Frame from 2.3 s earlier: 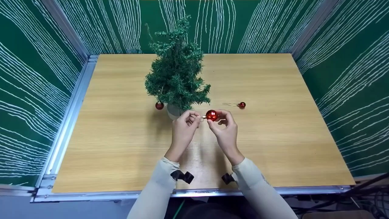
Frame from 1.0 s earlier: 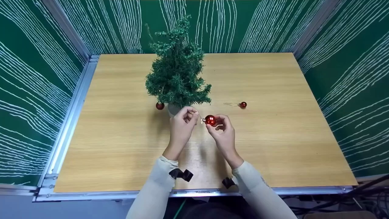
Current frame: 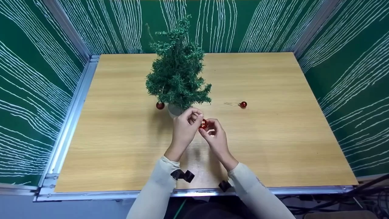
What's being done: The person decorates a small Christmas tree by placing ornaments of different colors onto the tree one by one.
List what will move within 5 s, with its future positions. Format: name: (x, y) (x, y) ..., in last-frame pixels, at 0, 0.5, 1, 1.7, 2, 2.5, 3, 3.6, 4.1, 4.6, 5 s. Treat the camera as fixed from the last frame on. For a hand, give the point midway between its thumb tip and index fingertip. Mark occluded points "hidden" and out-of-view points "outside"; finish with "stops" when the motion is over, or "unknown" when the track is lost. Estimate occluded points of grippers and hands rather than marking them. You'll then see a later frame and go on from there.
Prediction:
large shiny red bauble: (203, 124) (198, 127) (198, 127) (199, 123) (199, 124) (198, 116) (193, 105) (184, 100) (180, 96) stops
left hand: (209, 114) (208, 114) (207, 115) (207, 114) (206, 112) (203, 103) (200, 91) (190, 81) (185, 76) stops
right hand: (209, 124) (216, 114) (209, 116) (208, 115) (209, 112) (207, 104) (203, 93) (195, 81) (190, 76) stops

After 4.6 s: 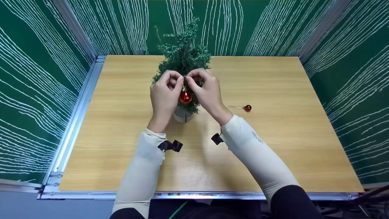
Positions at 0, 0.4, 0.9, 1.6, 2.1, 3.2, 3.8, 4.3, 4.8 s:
left hand: (188, 76) (189, 78) (189, 80) (188, 84) (188, 89) (201, 112) stops
right hand: (195, 76) (195, 77) (196, 80) (197, 84) (216, 86) (260, 95) (255, 105) (255, 107) (254, 108)

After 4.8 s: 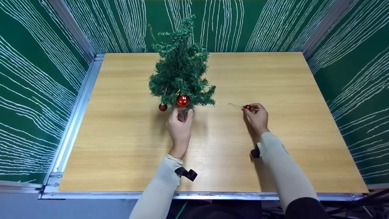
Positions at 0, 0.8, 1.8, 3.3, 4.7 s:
small red bauble: (248, 108) (244, 106) (238, 109) (231, 114) (222, 116)
left hand: (198, 110) (196, 111) (194, 111) (191, 112) (221, 115)
right hand: (255, 107) (251, 104) (246, 106) (240, 110) (230, 112)

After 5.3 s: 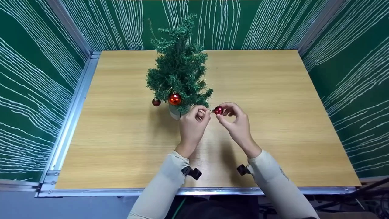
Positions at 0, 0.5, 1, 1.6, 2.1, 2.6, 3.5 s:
small red bauble: (218, 110) (217, 115) (211, 121) (208, 119) (206, 117) (205, 112) (204, 111)
left hand: (215, 110) (215, 109) (215, 109) (215, 107) (214, 104) (210, 99) (207, 97)
right hand: (226, 110) (225, 115) (219, 121) (216, 119) (216, 104) (215, 100) (211, 94)

